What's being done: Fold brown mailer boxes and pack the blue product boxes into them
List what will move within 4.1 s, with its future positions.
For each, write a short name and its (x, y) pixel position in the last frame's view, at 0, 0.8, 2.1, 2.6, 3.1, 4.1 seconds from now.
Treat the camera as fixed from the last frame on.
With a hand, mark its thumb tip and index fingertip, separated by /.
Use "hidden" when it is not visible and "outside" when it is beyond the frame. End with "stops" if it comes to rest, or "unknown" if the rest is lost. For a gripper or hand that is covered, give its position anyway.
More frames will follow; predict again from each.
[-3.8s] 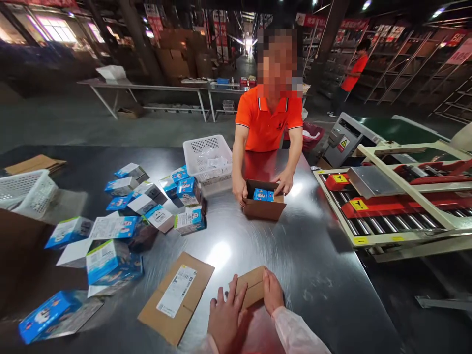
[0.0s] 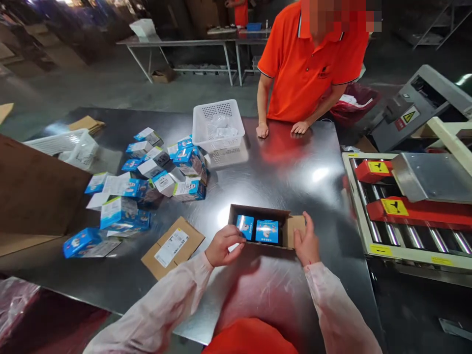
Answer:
brown mailer box with products: (262, 231) (258, 232) (251, 228) (251, 229) (257, 220) (263, 221)
blue product box: (267, 232) (278, 234) (268, 232) (266, 232) (266, 232) (258, 235)
left hand: (242, 244)/(246, 245) (263, 242)/(273, 227) (247, 240)/(253, 216) (217, 233)/(206, 241) unknown
right hand: (296, 228)/(300, 216) (289, 234)/(283, 223) (287, 228)/(289, 214) (285, 225)/(287, 226) (285, 215)/(286, 215) (265, 220)/(267, 220)

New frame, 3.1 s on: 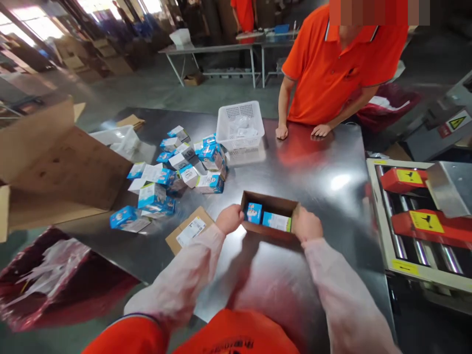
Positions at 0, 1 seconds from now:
blue product box: (277, 222) (271, 231)
right hand: (298, 218)/(300, 218) (277, 220)/(279, 221)

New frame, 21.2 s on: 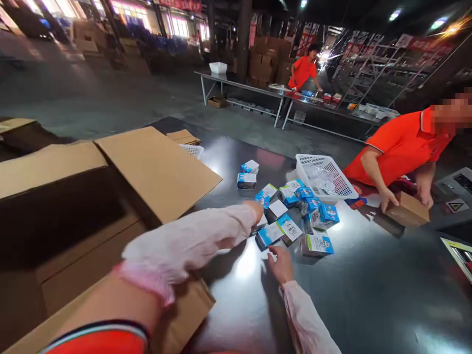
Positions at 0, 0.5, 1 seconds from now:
blue product box: hidden (239, 240) (261, 271)
blue product box: (269, 235) (266, 241) (278, 272)
right hand: (269, 254)/(266, 248) (269, 239)/(268, 232) (286, 240)/(292, 230)

